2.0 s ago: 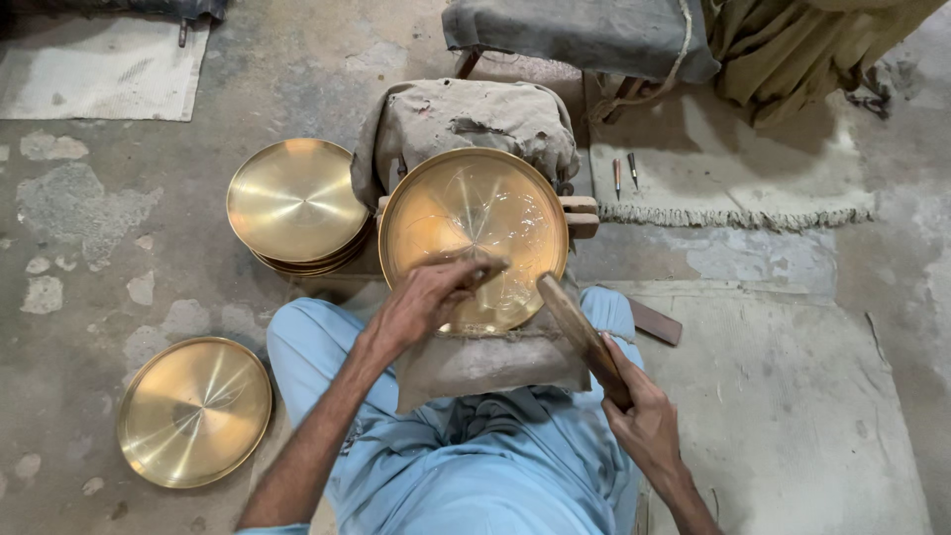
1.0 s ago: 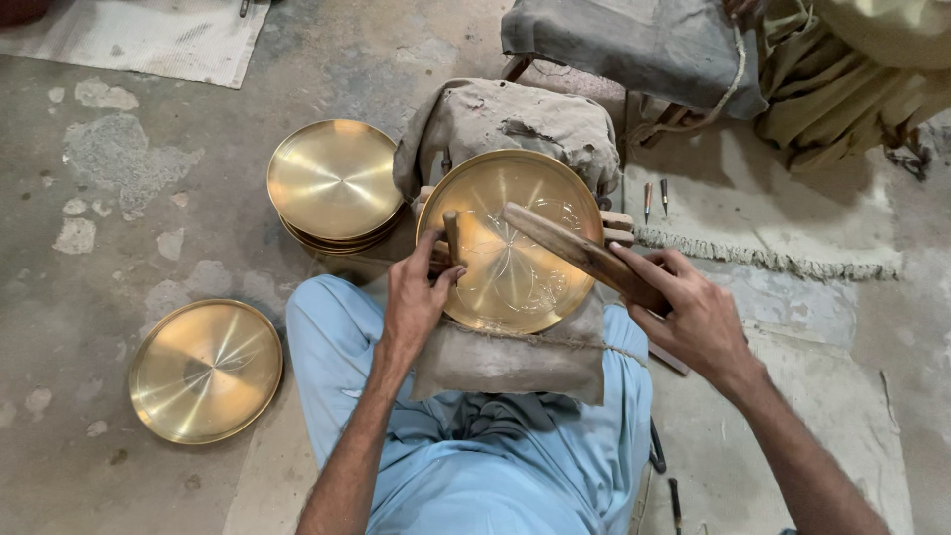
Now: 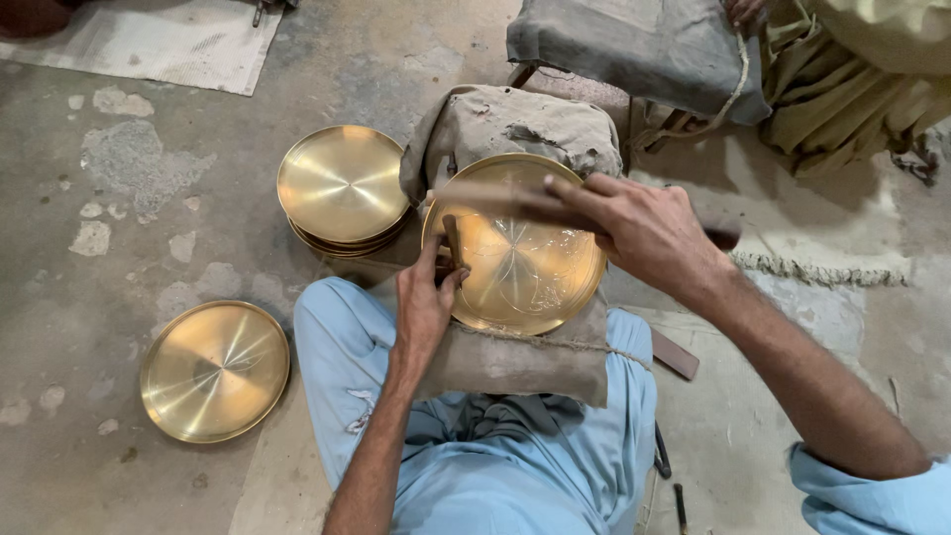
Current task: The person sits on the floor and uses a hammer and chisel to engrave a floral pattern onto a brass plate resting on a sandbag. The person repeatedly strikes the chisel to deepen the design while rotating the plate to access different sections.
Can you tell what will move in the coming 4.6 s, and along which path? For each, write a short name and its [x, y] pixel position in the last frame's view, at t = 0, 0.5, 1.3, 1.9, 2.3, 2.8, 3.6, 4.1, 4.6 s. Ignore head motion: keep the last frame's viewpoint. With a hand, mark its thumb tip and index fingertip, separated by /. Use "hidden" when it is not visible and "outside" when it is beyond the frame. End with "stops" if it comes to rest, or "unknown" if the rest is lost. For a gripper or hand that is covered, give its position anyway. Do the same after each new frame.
long wooden mallet stick: [585, 211] [583, 201] [568, 201] [583, 208] [570, 200] [565, 199] [569, 205] stops
right hand: [591, 228]/[559, 185] [595, 226]/[562, 166] [583, 216]/[553, 165] [599, 227]/[559, 174] [598, 231]/[569, 167] [593, 231]/[565, 168] [578, 219]/[549, 172] [574, 216]/[538, 175] [572, 212]/[529, 182]

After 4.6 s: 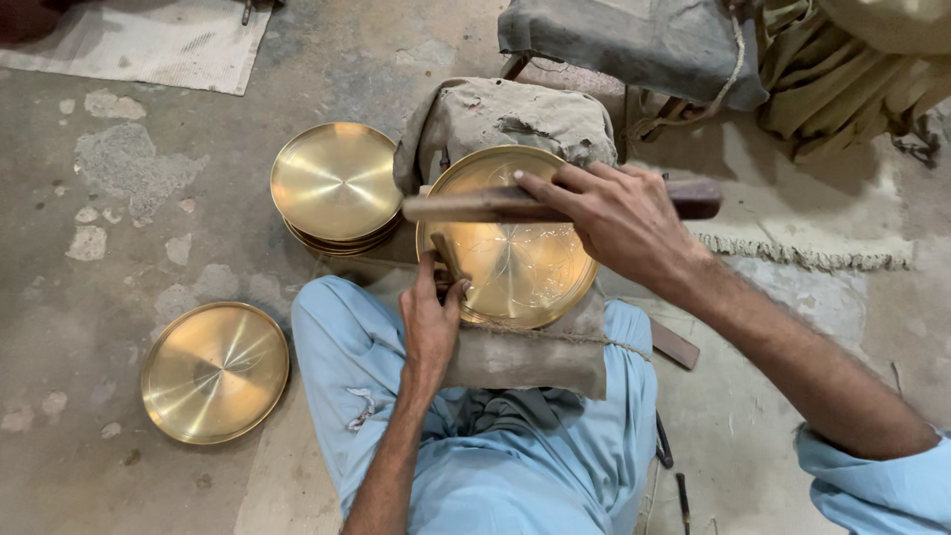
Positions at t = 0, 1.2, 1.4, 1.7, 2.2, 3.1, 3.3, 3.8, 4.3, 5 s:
small metal chisel: [449, 259] [446, 266] [446, 269] [448, 271] [448, 273] [451, 279] stops
long wooden mallet stick: [562, 204] [561, 209] [542, 206] [556, 212] [544, 215] [556, 211] [562, 215] [538, 215] [521, 209] [550, 217]
left hand: [466, 278]/[443, 251] [467, 285]/[436, 257] [468, 284]/[437, 259] [470, 287]/[434, 258] [473, 292]/[435, 263] [474, 297]/[441, 271] [473, 297]/[440, 271] [477, 297]/[446, 279] [483, 300]/[446, 272] [484, 301]/[452, 277]
right hand: [568, 204]/[524, 175] [554, 217]/[503, 193] [543, 211]/[501, 175] [541, 224]/[495, 196] [545, 220]/[493, 194] [544, 223]/[496, 200] [546, 225]/[497, 205] [539, 214]/[489, 186] [539, 214]/[497, 174] [557, 218]/[505, 187]

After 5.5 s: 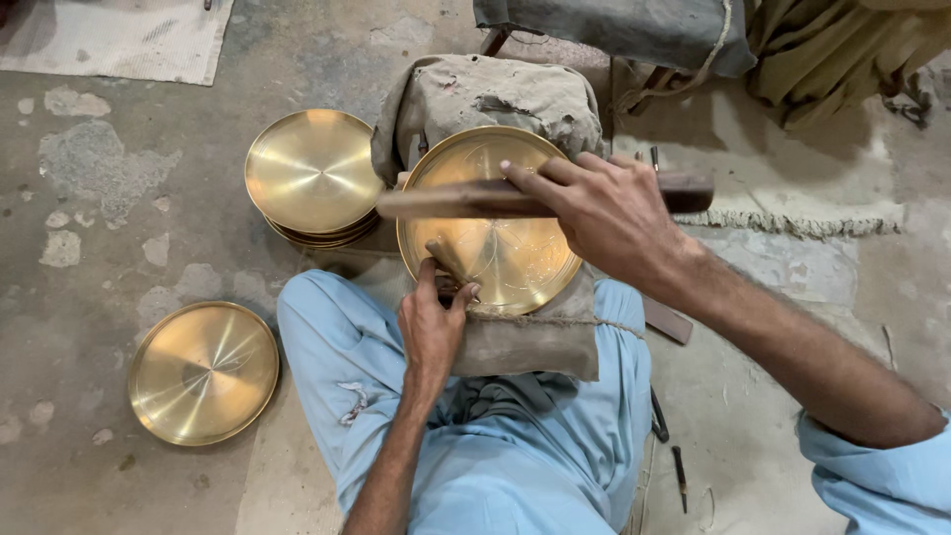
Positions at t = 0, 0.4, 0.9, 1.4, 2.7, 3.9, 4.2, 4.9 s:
small metal chisel: [450, 263] [451, 251] [515, 280] [513, 287] [536, 254] [539, 260] [541, 267] [543, 278]
long wooden mallet stick: [545, 198] [559, 218] [620, 321] [616, 337] [629, 274] [642, 274] [658, 282] [660, 322]
left hand: [477, 286]/[447, 264] [475, 272]/[454, 237] [489, 302]/[516, 270] [489, 306]/[521, 275] [519, 281]/[533, 240] [517, 286]/[539, 249] [516, 290]/[543, 251] [508, 293]/[546, 260]
right hand: [553, 201]/[513, 168] [598, 267]/[604, 210] [615, 358]/[638, 308] [622, 362]/[619, 309] [635, 325]/[653, 266] [650, 318]/[671, 257] [647, 329]/[681, 267] [655, 351]/[687, 292]

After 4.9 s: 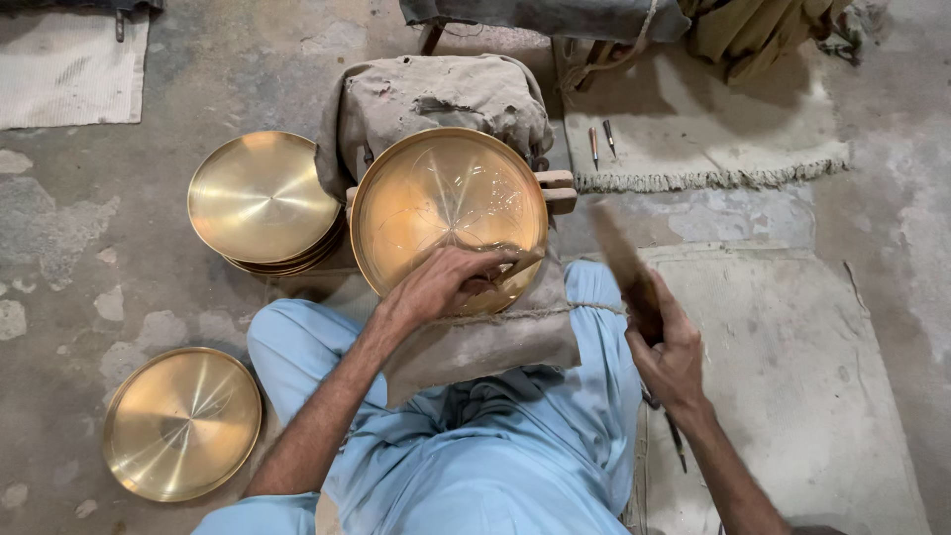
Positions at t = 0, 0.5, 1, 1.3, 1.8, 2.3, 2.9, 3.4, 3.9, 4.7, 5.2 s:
small metal chisel: [516, 269] [514, 271] [515, 276] [512, 276] [516, 283] [514, 286] [509, 291] [508, 293] [505, 297] [501, 293] [496, 275]
long wooden mallet stick: [636, 294] [621, 304] [614, 318] [631, 312] [630, 326] [630, 333] [598, 341] [592, 339] [592, 343] [609, 338] [604, 315]
left hand: [483, 289]/[516, 251] [469, 290]/[514, 254] [478, 295]/[515, 258] [480, 295]/[512, 258] [484, 296]/[519, 264] [480, 299]/[514, 269] [475, 303]/[509, 274] [475, 308]/[507, 279] [471, 306]/[504, 280] [464, 300]/[496, 272] [458, 302]/[486, 263]
right hand: [635, 323]/[656, 262] [635, 342]/[642, 281] [629, 350]/[624, 292] [624, 345]/[650, 289] [617, 350]/[650, 298] [609, 359]/[646, 311] [600, 377]/[617, 322] [596, 384]/[609, 324] [596, 383]/[614, 328] [589, 372]/[629, 322] [601, 357]/[616, 293]

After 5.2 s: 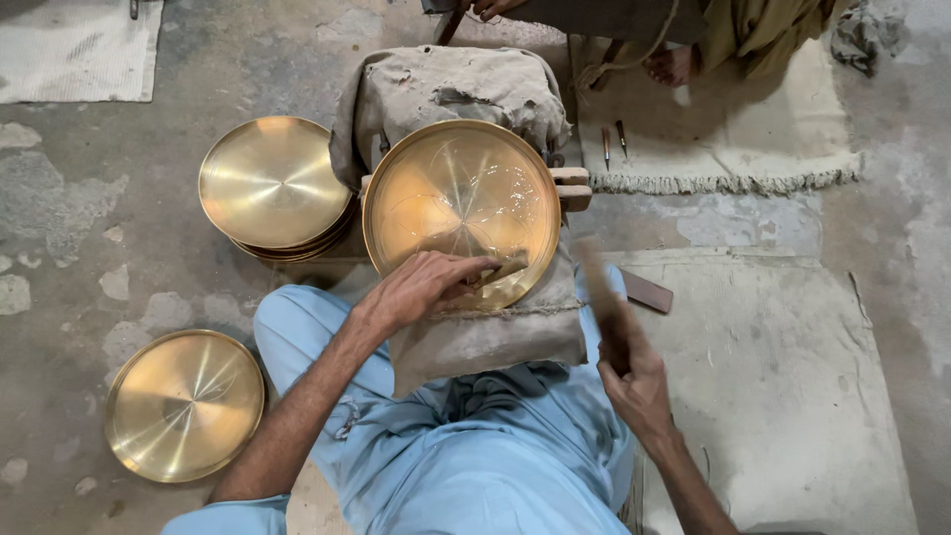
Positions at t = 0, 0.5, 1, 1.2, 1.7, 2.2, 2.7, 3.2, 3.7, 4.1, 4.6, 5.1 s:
small metal chisel: [504, 270] [401, 233] [417, 230] [417, 229] [416, 232] [408, 237] [413, 239] [416, 239] [414, 239] [412, 242] [413, 248] [414, 251]
long wooden mallet stick: [609, 315] [659, 315] [600, 223] [568, 206] [551, 178] [534, 179] [536, 176] [522, 164] [530, 170] [522, 173] [484, 163] [485, 165]
left hand: [465, 296]/[494, 258] [425, 261]/[388, 219] [433, 256]/[410, 219] [431, 254]/[410, 217] [431, 255]/[411, 222] [431, 257]/[403, 232] [432, 259]/[403, 232] [435, 260]/[409, 227] [436, 260]/[407, 235] stops
right hand: [604, 357]/[622, 294] [591, 345]/[597, 328] [614, 271]/[621, 206] [600, 241]/[573, 179] [564, 187]/[517, 150] [538, 186]/[495, 152] [535, 178]/[485, 151] [549, 175]/[496, 127] [532, 174]/[479, 148] [533, 177]/[485, 143] [517, 180]/[462, 125] [514, 167]/[453, 130]

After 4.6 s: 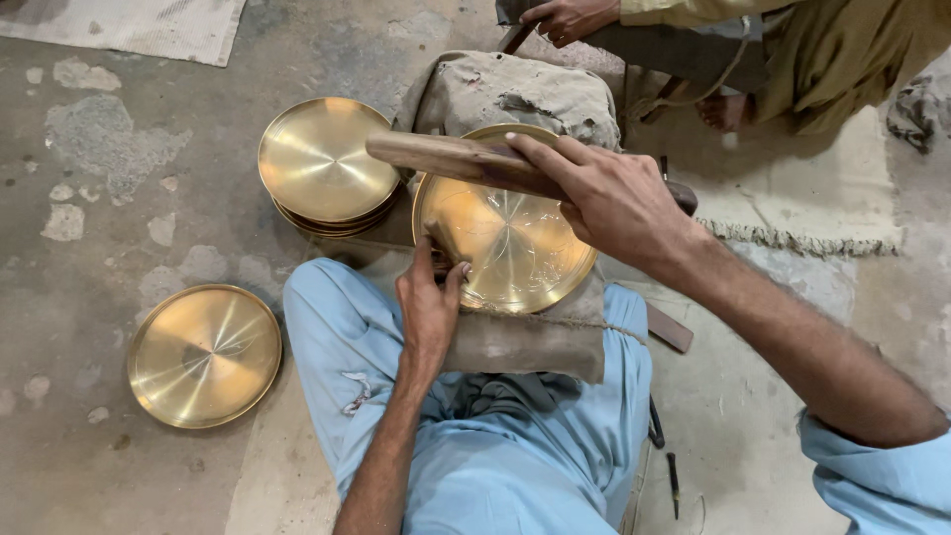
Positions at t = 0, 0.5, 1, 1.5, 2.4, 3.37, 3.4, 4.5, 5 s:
long wooden mallet stick: [532, 172] [532, 174] [562, 180] [537, 180] [566, 192] [551, 192] [574, 203] [617, 205] [587, 195]
left hand: [465, 263]/[437, 235] [466, 265]/[436, 232] [471, 265]/[442, 238] [472, 269]/[438, 240] [481, 271]/[446, 241] [483, 274]/[456, 253] [483, 275]/[456, 254] [483, 247]/[460, 214] [484, 250]/[462, 218]
right hand: [561, 194]/[518, 132] [559, 181]/[508, 136] [576, 183]/[507, 158] [567, 190]/[511, 146] [570, 195]/[510, 175] [572, 198]/[528, 174] [573, 202]/[529, 185] [639, 230]/[614, 180] [597, 220]/[558, 159]

